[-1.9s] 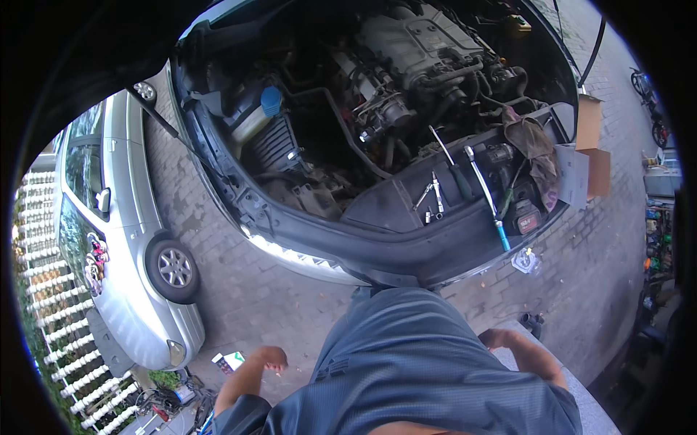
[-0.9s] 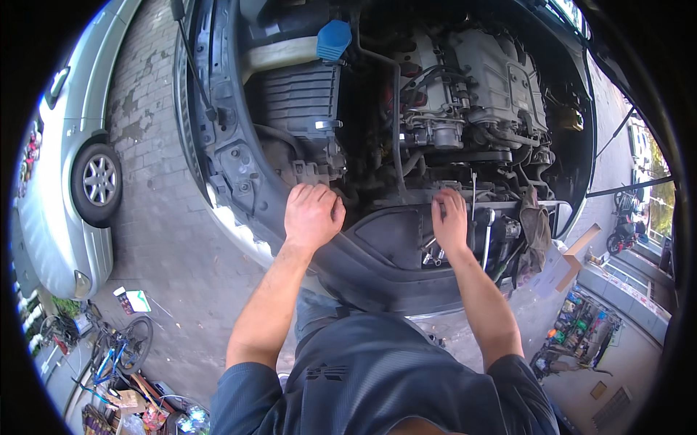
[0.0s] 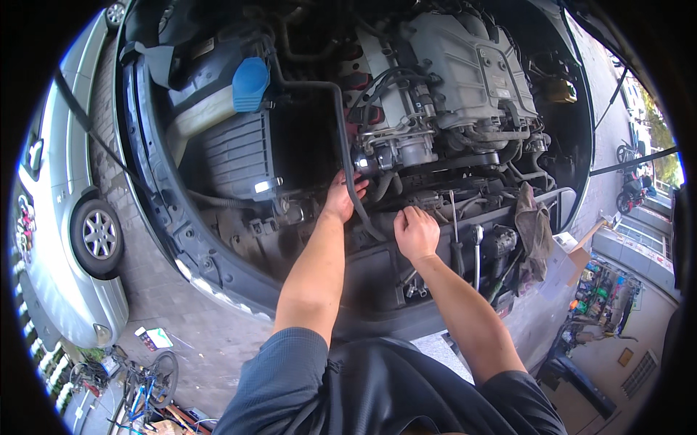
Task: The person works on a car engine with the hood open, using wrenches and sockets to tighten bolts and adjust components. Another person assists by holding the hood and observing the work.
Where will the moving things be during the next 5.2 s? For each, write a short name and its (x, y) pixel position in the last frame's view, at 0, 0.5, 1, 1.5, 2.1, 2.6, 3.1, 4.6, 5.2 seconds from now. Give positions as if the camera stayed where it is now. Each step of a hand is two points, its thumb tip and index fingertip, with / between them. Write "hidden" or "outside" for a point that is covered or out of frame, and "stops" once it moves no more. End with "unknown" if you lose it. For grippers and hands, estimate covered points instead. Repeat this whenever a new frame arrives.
small black cap: hidden hidden hidden hidden hidden hidden hidden (392, 300) (509, 345)
left hand: (349, 168)/(357, 171) (352, 157)/(359, 163) (332, 189)/(337, 195) (360, 147)/(352, 157) (355, 139)/(349, 150) (339, 152)/(338, 147) (340, 149)/(339, 147) (380, 291)/(388, 284) (412, 292)/(410, 290)
right hand: (402, 212)/(406, 220) (400, 216)/(405, 221) (398, 214)/(404, 220) (394, 215)/(398, 219) (393, 215)/(398, 219) (388, 214)/(393, 217) (388, 217)/(394, 220) (395, 319)/(406, 305) (506, 345)/(510, 345)

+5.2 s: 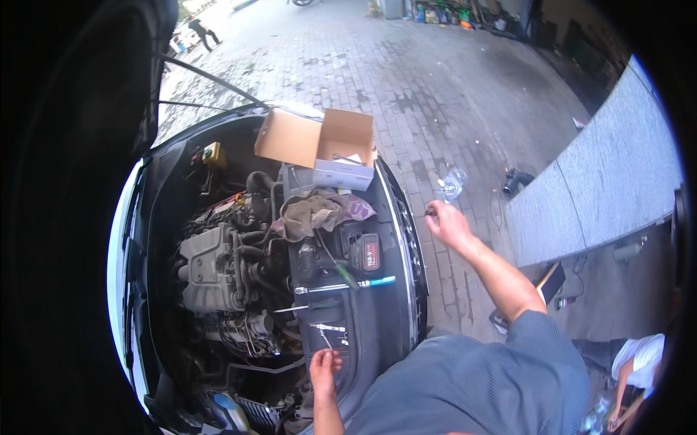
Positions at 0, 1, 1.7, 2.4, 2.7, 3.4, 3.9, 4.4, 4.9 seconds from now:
open cardboard box: (329, 150) (320, 148) (318, 159) (317, 166) (316, 162) (327, 157) (323, 162) (321, 155) (325, 159)
small brass sensor fitting: hidden hidden (359, 183) hidden hidden hidden hidden (356, 172) (315, 231)
left hand: (329, 353)/(332, 351) (307, 300)/(305, 294) (330, 200)/(326, 186) (340, 204)/(331, 194) (340, 198)/(331, 187) (343, 197)/(336, 185) (338, 205)/(328, 195) (341, 191)/(331, 182) (326, 240)/(318, 227)
right hand: (427, 219)/(431, 208) (355, 183)/(354, 181) (360, 210)/(355, 193) (366, 188)/(365, 188) (362, 190)/(364, 190) (370, 197)/(367, 199) (365, 199)/(364, 199) (356, 162)/(349, 162) (326, 236)/(318, 226)

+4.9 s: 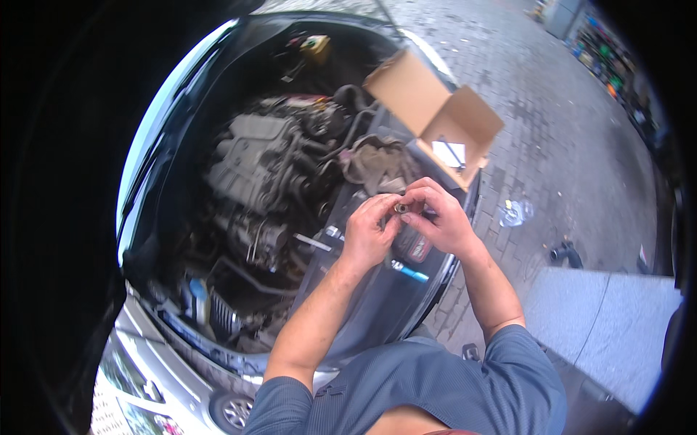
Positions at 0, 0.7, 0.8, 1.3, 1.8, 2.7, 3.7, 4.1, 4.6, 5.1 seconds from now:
small brass sensor fitting: (400, 208) (295, 321) (289, 327) (266, 338) (269, 315) hidden hidden hidden hidden hidden
left hand: (400, 217)/(401, 200) (306, 320)/(301, 312) (299, 327)/(294, 319) (277, 339)/(269, 333) (279, 318)/(269, 313) (268, 258)/(269, 255) (271, 257)/(273, 253) stops
right hand: (405, 217)/(405, 203) (306, 315)/(302, 307) (301, 320)/(296, 312) (279, 328)/(273, 321) (281, 310)/(282, 303) (305, 277)/(304, 276) (255, 256)/(254, 252) (260, 255)/(258, 250) (268, 259)/(267, 253) (269, 260)/(267, 254)

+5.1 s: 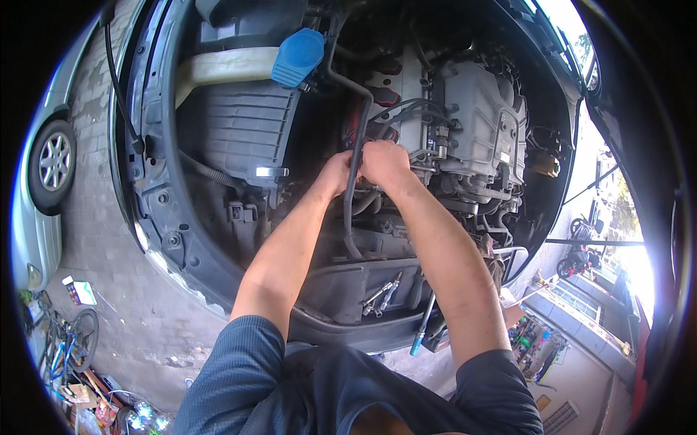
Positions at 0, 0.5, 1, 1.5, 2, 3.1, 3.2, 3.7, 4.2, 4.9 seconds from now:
left hand: (364, 166)/(364, 169) (367, 168)/(367, 164) (361, 166)/(362, 158) (356, 159)/(354, 149) (353, 156)/(346, 142) (353, 160)/(352, 148) (352, 160)/(352, 147) (358, 163)/(356, 152) (354, 162)/(355, 153) (350, 163)/(352, 154)
right hand: (366, 168)/(371, 159) (383, 222)/(384, 221) (375, 231)/(378, 237) stops

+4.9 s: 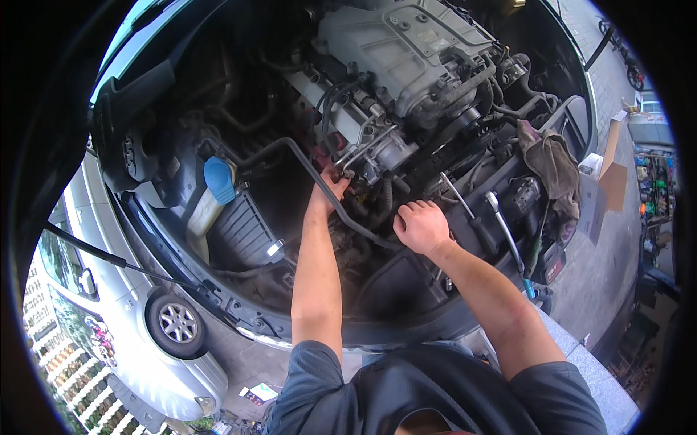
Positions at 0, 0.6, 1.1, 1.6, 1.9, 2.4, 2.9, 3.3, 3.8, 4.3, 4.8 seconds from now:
left hand: (348, 178)/(346, 170) (353, 177)/(346, 167) (351, 178)/(346, 166) (348, 180)/(343, 169) (349, 178)/(344, 170) (334, 184)/(326, 177) (319, 183)/(320, 184) (321, 275)/(317, 264) (292, 298)/(287, 292) (294, 300)/(288, 294) (319, 268)/(313, 266)
right hand: (400, 219)/(407, 220) (400, 218)/(407, 220) (400, 218)/(407, 219) (399, 218)/(406, 220) (399, 219)/(406, 219) (396, 219)/(403, 220) (389, 221)/(393, 222) (372, 190)/(367, 187) (388, 159)/(371, 161) (386, 161)/(372, 171) (405, 250)/(410, 238)

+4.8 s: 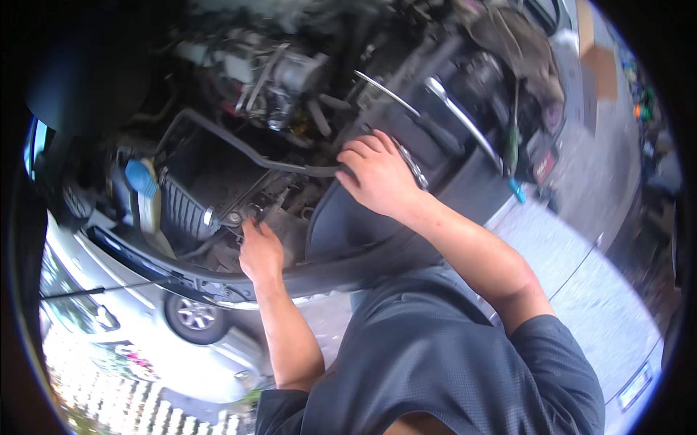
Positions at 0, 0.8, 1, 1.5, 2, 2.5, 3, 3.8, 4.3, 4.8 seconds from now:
left hand: (263, 222)/(259, 221) (278, 116)/(291, 107) (276, 110)/(286, 102) (280, 110)/(291, 105) (287, 113)/(298, 109) (282, 113)/(294, 107) (285, 105)/(297, 99) (287, 107)/(299, 101) (290, 107)/(300, 111) (288, 112)/(295, 113)
right hand: (341, 175)/(344, 160) (324, 206)/(330, 187) (323, 203)/(331, 186) (322, 200)/(329, 184) (321, 200)/(329, 183) (321, 200)/(328, 182) (322, 199)/(329, 183) (323, 203)/(332, 184) (349, 132)/(350, 120) (335, 152)/(349, 146)

